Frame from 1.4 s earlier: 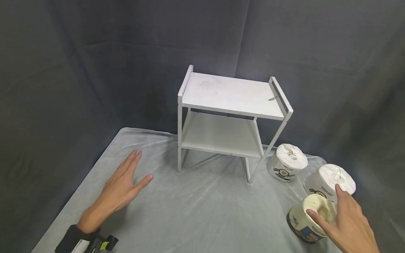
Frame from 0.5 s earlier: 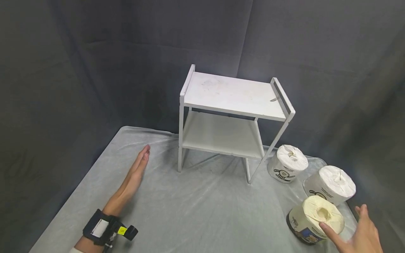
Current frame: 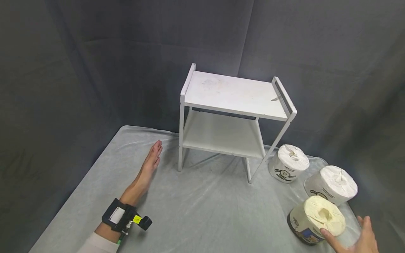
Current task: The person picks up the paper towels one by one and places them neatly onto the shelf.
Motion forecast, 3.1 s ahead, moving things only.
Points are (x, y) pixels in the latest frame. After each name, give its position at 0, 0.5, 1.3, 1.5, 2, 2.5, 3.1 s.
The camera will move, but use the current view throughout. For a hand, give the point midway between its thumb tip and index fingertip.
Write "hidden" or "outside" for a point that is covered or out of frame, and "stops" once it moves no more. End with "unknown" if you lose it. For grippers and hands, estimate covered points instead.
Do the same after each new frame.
left hand: (162, 143) (171, 136) (178, 129) stops
right hand: (335, 216) (330, 223) (322, 219) (318, 217) (306, 212) (305, 208) (304, 209)

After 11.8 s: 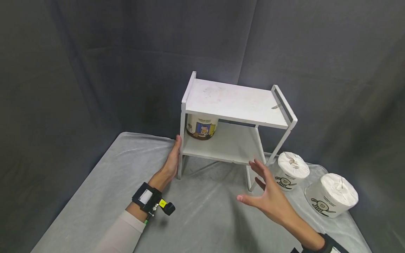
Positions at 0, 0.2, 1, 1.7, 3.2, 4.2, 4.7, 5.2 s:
right hand: (244, 174) (252, 178) (274, 188) (303, 194) (338, 208) (335, 199) (327, 193) (325, 190)

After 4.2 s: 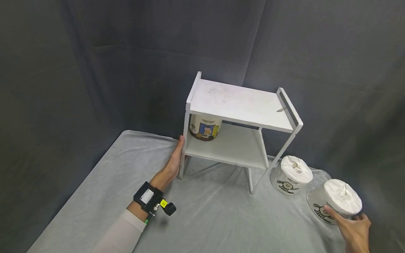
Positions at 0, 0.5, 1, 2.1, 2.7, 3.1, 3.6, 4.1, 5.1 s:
white paper roll with black print: (334, 201) (335, 201) (334, 199) (335, 199) (339, 202) (342, 203) (346, 204) (349, 206) (349, 207)
right hand: (338, 205) (330, 198) (328, 195) (335, 200) (339, 203) (342, 204) (346, 206) (348, 208) (350, 207)

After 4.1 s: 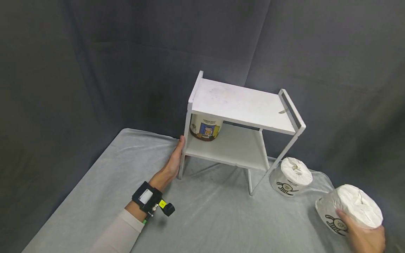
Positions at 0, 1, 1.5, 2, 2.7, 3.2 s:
white paper roll with black print: (349, 209) (350, 210) (346, 206) (344, 205) (338, 201) (332, 194)
right hand: (347, 210) (349, 210) (347, 207) (344, 208) (338, 204) (334, 200)

